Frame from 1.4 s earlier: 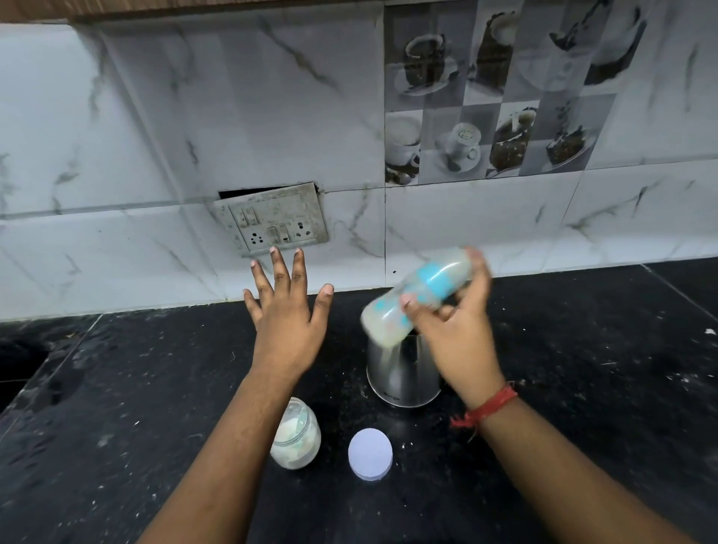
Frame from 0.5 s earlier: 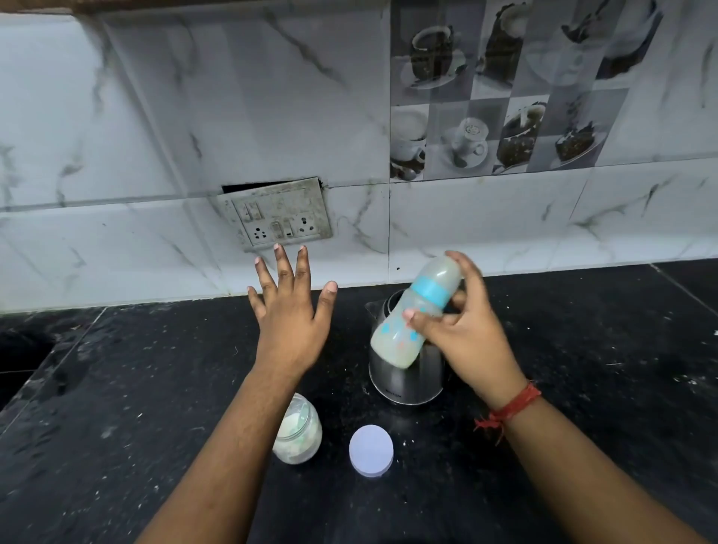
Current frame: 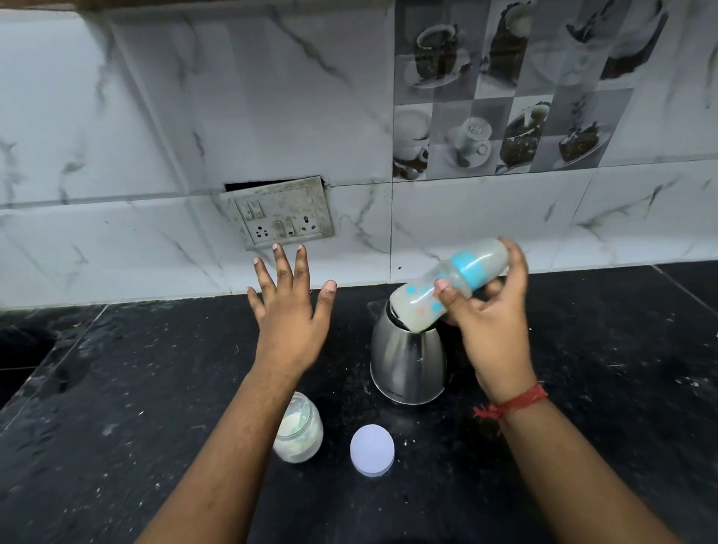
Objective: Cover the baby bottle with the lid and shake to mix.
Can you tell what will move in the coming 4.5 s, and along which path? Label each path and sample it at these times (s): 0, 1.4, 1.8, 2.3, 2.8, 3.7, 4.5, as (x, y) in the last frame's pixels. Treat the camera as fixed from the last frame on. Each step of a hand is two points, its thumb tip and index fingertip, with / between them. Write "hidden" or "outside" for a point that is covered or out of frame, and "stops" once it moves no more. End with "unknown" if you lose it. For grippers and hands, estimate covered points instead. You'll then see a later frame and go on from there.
baby bottle with blue collar: (449, 284) (416, 322) (426, 311) (453, 289) (443, 296) (436, 334) (444, 356)
left hand: (330, 281)/(299, 247) (334, 282)/(302, 247) (333, 279)/(301, 244) (325, 280)/(293, 246) (331, 282)/(298, 245) (338, 298)/(304, 258) (333, 322)/(299, 277)
right hand: (438, 286)/(494, 243) (403, 333)/(435, 262) (412, 320)/(449, 253) (444, 289)/(500, 247) (431, 300)/(485, 246) (423, 341)/(478, 272) (435, 359)/(498, 299)

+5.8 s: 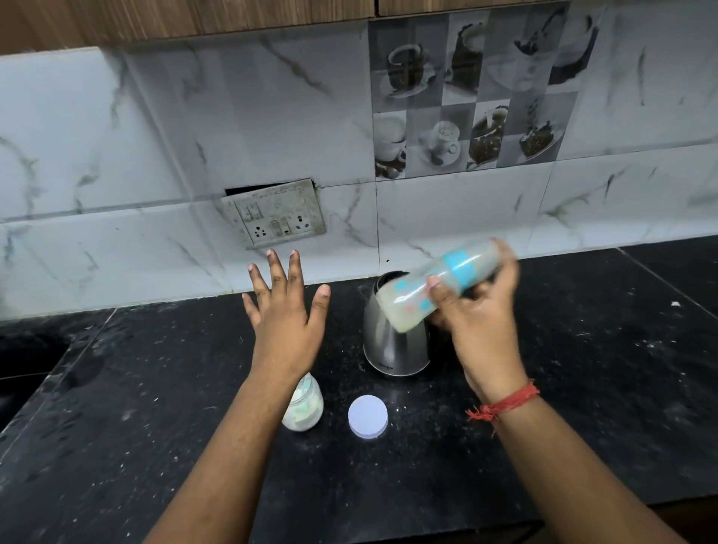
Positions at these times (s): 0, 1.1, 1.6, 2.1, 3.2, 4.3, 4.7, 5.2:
baby bottle with blue collar: (439, 284) (448, 264) (396, 297) (414, 268) (403, 259) (398, 259) (397, 258) (420, 234)
left hand: (323, 285)/(292, 251) (330, 275)/(303, 239) (328, 267)/(302, 235) (327, 260)/(302, 228) (328, 247)/(301, 216) (335, 246)/(307, 215) (330, 245)/(302, 213) (328, 244)/(301, 214)
right hand: (426, 284)/(480, 239) (434, 268)/(491, 227) (385, 305)/(423, 241) (408, 269)/(454, 218) (392, 265)/(428, 205) (390, 264)/(423, 207) (389, 264)/(419, 205) (412, 235)/(458, 187)

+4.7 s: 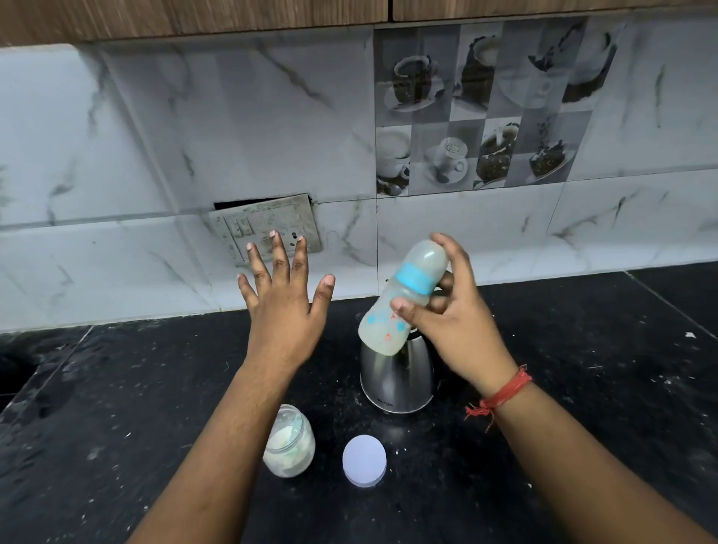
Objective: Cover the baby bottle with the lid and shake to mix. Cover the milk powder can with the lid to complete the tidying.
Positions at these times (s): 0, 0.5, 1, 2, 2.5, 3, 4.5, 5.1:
baby bottle with blue collar: (404, 296) (431, 269) (448, 264) (402, 301) (438, 274) (451, 269) (463, 404) (462, 431)
left hand: (327, 277)/(297, 238) (325, 276)/(296, 238) (318, 276)/(287, 238) (317, 278)/(287, 240) (318, 280)/(287, 241) (318, 280)/(287, 241) (425, 412)/(406, 365) (438, 444)/(416, 397)
right hand: (395, 302)/(430, 236) (423, 271)/(475, 217) (436, 266)/(499, 228) (394, 303)/(434, 245) (433, 272)/(487, 230) (443, 270)/(503, 234) (446, 419)/(476, 358) (455, 452)/(469, 394)

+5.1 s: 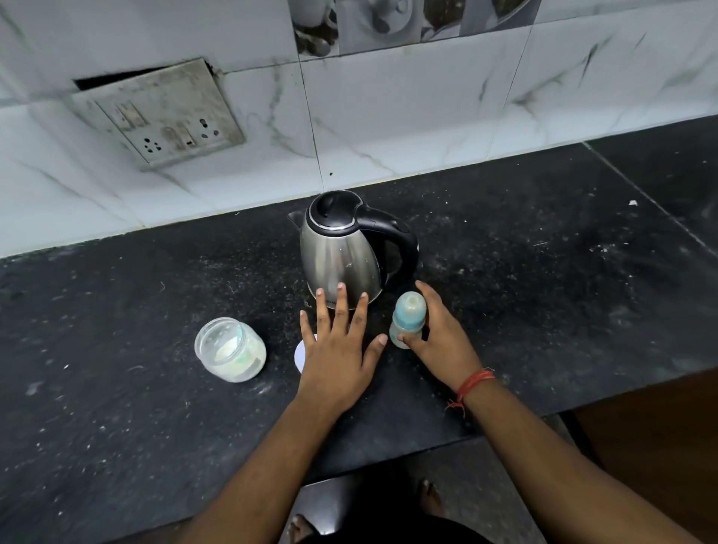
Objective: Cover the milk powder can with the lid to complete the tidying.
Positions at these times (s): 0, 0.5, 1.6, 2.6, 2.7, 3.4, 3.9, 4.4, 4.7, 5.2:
baby bottle with blue collar: (407, 320) (392, 326) stops
clear milk powder jar: (231, 350) (231, 350) (223, 352) (238, 321) (241, 318) (268, 331) (249, 271) (256, 305) (261, 303) (265, 327)
round lavender lid: (303, 357) (303, 357) (301, 361) (240, 294) (237, 291) (248, 286) (241, 241) (255, 277) (252, 268) (255, 286)
left hand: (381, 335)/(360, 294) (380, 333)/(358, 290) (241, 375)/(183, 324) (261, 344)/(227, 296) (266, 338)/(233, 285) (269, 327)/(282, 277) (273, 277)/(233, 230) (278, 322)/(266, 254) (283, 320)/(267, 252) (284, 330)/(281, 274)
right hand: (402, 338)/(415, 283) (401, 331)/(428, 269) (300, 385)/(302, 333) (235, 311)/(243, 262) (236, 309)/(235, 257) (242, 295)/(217, 268) (234, 260)/(268, 229) (250, 296)/(233, 242) (237, 284)/(254, 228) (244, 294)/(247, 264)

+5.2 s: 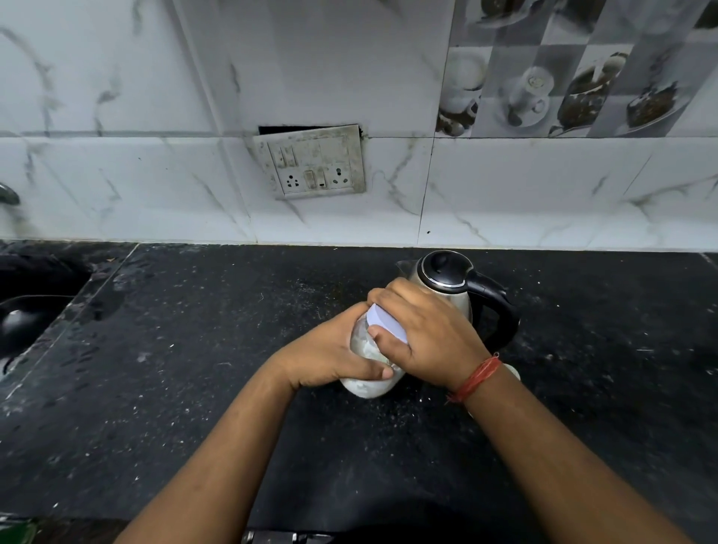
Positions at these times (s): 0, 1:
clear milk powder jar: (371, 361) (344, 376)
round lavender lid: (386, 323) (347, 357)
left hand: (392, 369)/(394, 316) (367, 398)/(347, 346)
right hand: (371, 327)/(369, 300) (341, 384)/(356, 329)

